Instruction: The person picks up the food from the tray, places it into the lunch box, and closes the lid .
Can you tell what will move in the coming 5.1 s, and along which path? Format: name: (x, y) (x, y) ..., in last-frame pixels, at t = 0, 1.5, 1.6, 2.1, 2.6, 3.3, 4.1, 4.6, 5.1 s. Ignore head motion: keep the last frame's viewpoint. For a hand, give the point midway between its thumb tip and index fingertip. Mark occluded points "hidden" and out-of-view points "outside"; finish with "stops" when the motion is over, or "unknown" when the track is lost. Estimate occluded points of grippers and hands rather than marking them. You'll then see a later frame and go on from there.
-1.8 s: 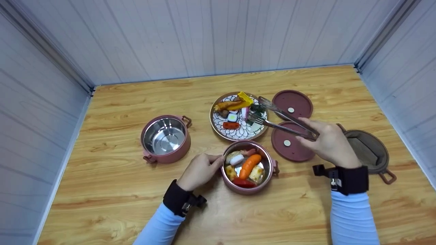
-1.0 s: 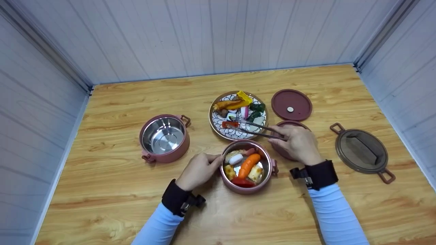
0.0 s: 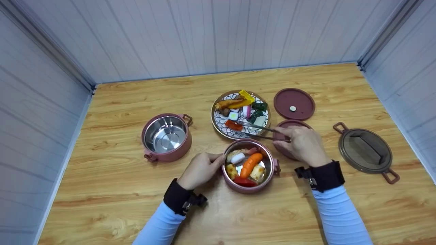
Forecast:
metal tongs: (263, 131) (283, 146) (288, 146) (276, 151) (271, 150) (276, 150) (281, 132) (289, 114) (287, 116)
red-orange toy food slice: (234, 126) (249, 149) (251, 156) (245, 163) stops
right hand: (271, 134) (300, 142) (303, 144) (293, 144) (287, 143) (288, 146) (294, 134) (299, 120) (296, 123)

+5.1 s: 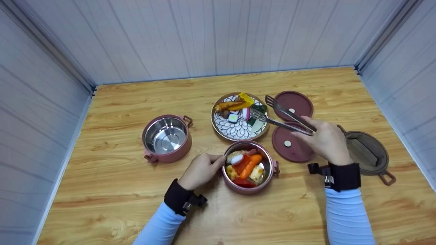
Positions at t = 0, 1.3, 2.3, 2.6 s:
metal tongs: (286, 118) (283, 134) (266, 119) (266, 116)
white toy dumpling: (258, 125) (258, 125) (247, 129) (245, 127)
right hand: (294, 125) (291, 137) (282, 115) (278, 111)

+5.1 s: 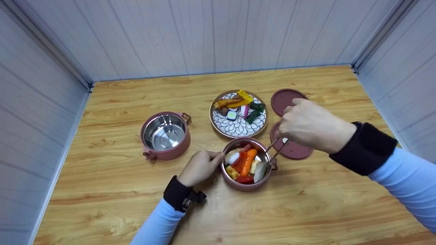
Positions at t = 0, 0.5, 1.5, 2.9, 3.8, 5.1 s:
metal tongs: (275, 149) (275, 150) (284, 126) (281, 111) (282, 112) (282, 115)
pink steel-lined lunch box bowl: (166, 135) (166, 135) (166, 135) (166, 135) (166, 135) (181, 141)
left hand: (224, 153) (224, 153) (224, 153) (207, 144) (137, 129) (157, 136)
right hand: (289, 130) (287, 137) (293, 124) (291, 117) stops

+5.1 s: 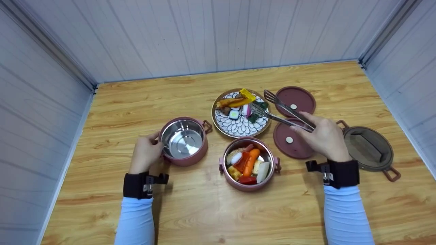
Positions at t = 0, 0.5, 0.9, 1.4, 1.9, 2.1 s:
metal tongs: (285, 114) (282, 117) (279, 115) (266, 114) (253, 102) (248, 98)
pink steel-lined lunch box bowl: (183, 141) (191, 146) stops
left hand: (159, 137) (169, 137) (171, 136) (170, 137) stops
right hand: (293, 119) (290, 122) (288, 121) (278, 120) (258, 102) (254, 99)

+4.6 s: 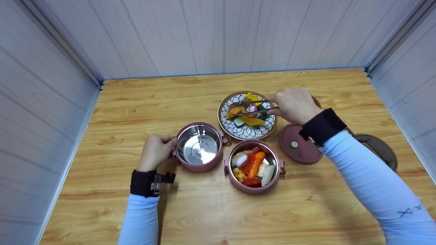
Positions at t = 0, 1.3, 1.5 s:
right hand: (264, 106) (274, 119) (273, 119)

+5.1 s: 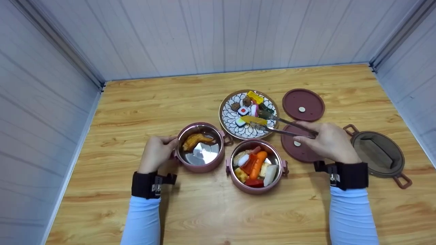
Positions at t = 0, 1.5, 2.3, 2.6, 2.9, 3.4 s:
metal tongs: (283, 127) (275, 129) (226, 141) (222, 139) (219, 138) (220, 133)
yellow toy food wedge: (254, 120) (238, 121) (202, 149) (197, 151) stops
right hand: (293, 130) (289, 133) (239, 135) (230, 134) (227, 133) (232, 127)

